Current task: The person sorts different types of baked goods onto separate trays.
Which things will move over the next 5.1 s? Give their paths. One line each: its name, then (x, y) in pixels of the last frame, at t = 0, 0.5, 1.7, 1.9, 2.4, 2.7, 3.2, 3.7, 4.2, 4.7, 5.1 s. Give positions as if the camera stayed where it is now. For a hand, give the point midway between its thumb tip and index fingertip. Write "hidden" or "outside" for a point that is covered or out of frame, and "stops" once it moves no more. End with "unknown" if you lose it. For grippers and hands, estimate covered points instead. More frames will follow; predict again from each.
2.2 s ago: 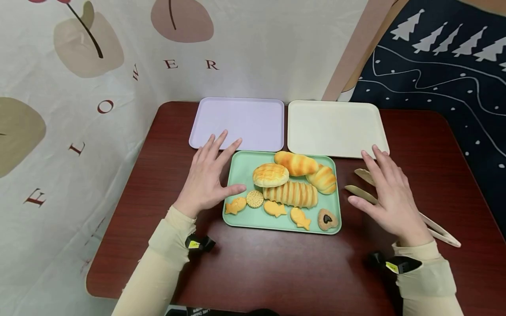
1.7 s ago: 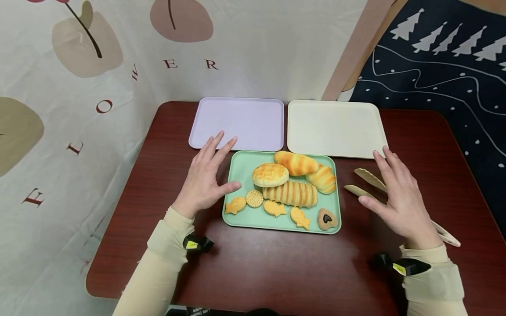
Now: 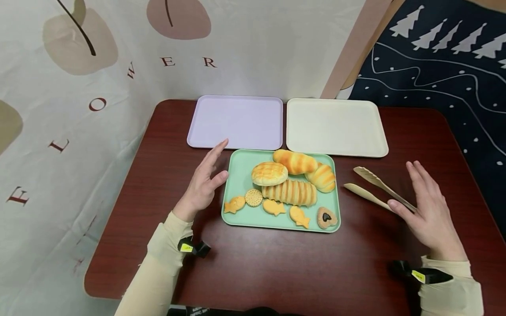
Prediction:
cream-colored serving tongs: (398, 205) (398, 205) (398, 205) (398, 205) (398, 205) (398, 205) (398, 205) (401, 198) (400, 197) (395, 193) (390, 192)
left hand: (220, 157) (218, 155) (217, 154) (216, 155) (220, 164) (223, 167) stops
right hand: (394, 183) (397, 188) (393, 202) (392, 202) (391, 204) (390, 205) (391, 206) (396, 201) (394, 200) (390, 196) (385, 195)

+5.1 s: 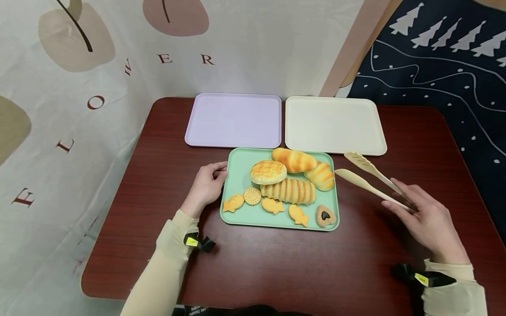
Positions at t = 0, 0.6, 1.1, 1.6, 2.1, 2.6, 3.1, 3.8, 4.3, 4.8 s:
cream-colored serving tongs: (389, 190) (377, 186) (368, 183) (360, 180) (357, 178) (357, 178) (360, 178) (367, 176) (371, 176) (371, 172)
orange-striped croissant roll: (294, 160) (294, 160) (294, 160) (294, 160) (294, 160) (294, 161) (295, 161) (301, 159) (303, 157) (303, 154)
right hand: (383, 193) (370, 189) (357, 184) (348, 181) (346, 179) (345, 181) (347, 181) (355, 181) (359, 180) (360, 177)

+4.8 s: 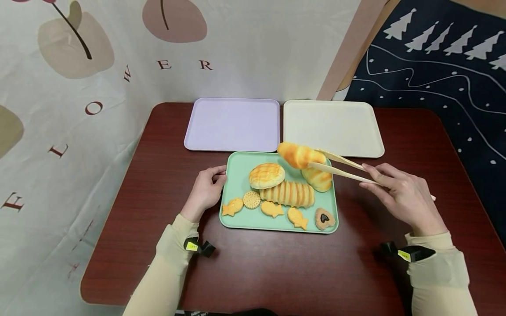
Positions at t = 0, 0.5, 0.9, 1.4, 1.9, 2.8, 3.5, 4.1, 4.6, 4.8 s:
cream-colored serving tongs: (369, 174) (368, 170) (365, 166) (361, 161) (349, 154) (330, 146) (315, 140) (302, 137) (295, 138) (295, 138)
orange-striped croissant roll: (301, 156) (300, 153) (298, 147) (294, 143) (285, 138) (269, 132) (258, 127) (248, 126) (243, 131) (242, 131)
right hand: (358, 179) (356, 176) (355, 171) (351, 165) (340, 158) (319, 149) (304, 142) (291, 137) (284, 139) (283, 140)

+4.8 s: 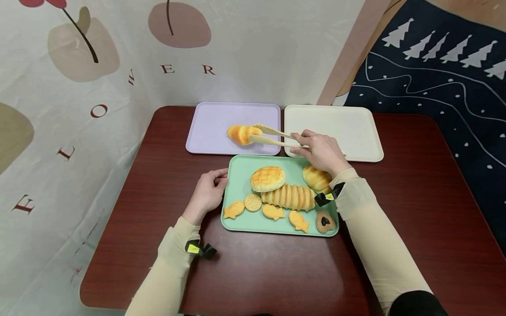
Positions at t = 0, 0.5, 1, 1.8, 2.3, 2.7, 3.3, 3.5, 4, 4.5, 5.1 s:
cream-colored serving tongs: (296, 141) (297, 143) (303, 144) (322, 141) (340, 157) (352, 175) (346, 190) (344, 192) (341, 193) (336, 193) (332, 191)
right hand: (284, 143) (286, 144) (293, 141) (312, 142) (330, 157) (341, 175) (336, 191) (333, 193) (329, 194) (326, 194) (322, 193)

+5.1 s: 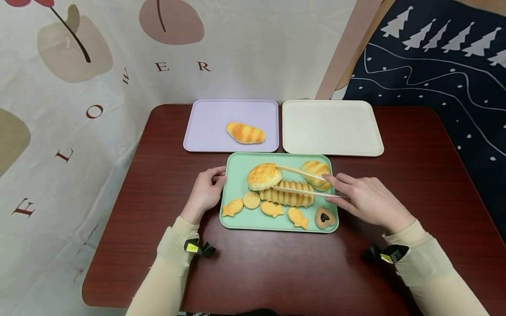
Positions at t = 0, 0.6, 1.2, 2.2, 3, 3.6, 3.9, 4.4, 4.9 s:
cream-colored serving tongs: (330, 188) (331, 187) (331, 186) (335, 175) (331, 158) (324, 146) (320, 141) (315, 135) (315, 132)
round crosshatched pineapple bun: (265, 176) (265, 176) (264, 175) (267, 161) (263, 143) (259, 133) (259, 127) (258, 119) (262, 116)
right hand: (319, 190) (320, 191) (322, 190) (327, 178) (323, 160) (316, 149) (312, 143) (308, 137) (306, 133)

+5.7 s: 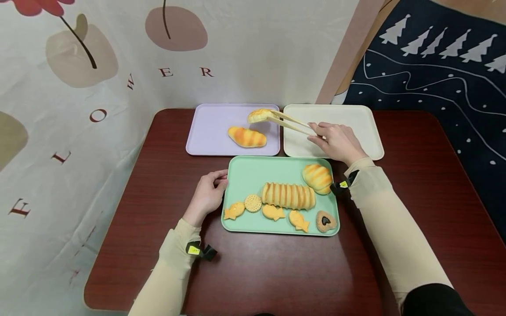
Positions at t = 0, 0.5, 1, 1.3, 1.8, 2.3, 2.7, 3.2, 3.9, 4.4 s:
cream-colored serving tongs: (310, 131) (308, 130) (308, 129) (312, 134) (314, 137) (311, 136) (313, 135) (324, 140) (348, 158) (361, 167)
right hand: (302, 131) (300, 128) (300, 129) (303, 134) (305, 138) (301, 137) (302, 135) (316, 138) (338, 158) (351, 167)

